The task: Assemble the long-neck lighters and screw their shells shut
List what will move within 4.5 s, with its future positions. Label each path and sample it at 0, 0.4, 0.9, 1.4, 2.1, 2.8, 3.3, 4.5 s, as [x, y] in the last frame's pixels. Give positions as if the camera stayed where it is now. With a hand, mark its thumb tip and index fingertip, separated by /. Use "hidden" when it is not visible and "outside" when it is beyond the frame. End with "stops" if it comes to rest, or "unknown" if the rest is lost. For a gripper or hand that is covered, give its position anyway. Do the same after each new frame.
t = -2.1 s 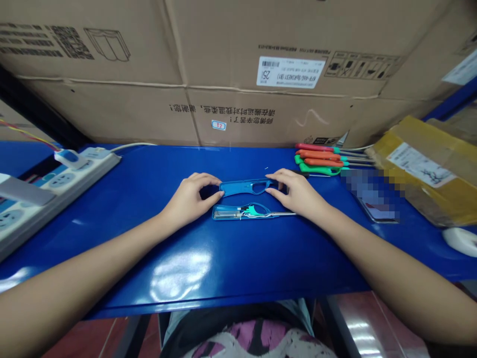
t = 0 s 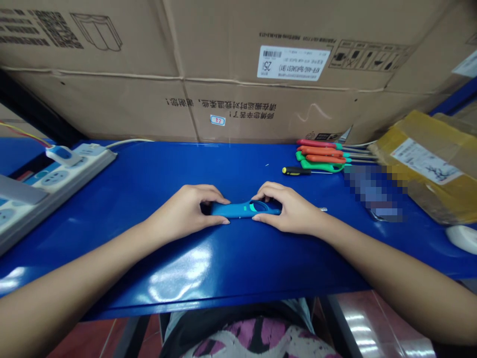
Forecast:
blue lighter shell half: [243, 209] [243, 208] [239, 211] [241, 204] [240, 203] [243, 205] [246, 198] [250, 210]
blue long-neck lighter body: [247, 213] [248, 211] [243, 213] [245, 204] [245, 203] [249, 206] [250, 199] [257, 210]
left hand: [231, 221]/[232, 205] [231, 219]/[232, 203] [234, 222]/[243, 211] [227, 213]/[238, 201] [230, 190]/[238, 193] [238, 215]/[243, 206] [229, 207]/[238, 194] [233, 210]/[241, 203]
right hand: [255, 218]/[254, 205] [254, 216]/[252, 203] [254, 216]/[246, 210] [266, 206]/[259, 201] [265, 205]/[252, 195] [269, 210]/[268, 214] [265, 211]/[257, 204] [290, 176]/[287, 166]

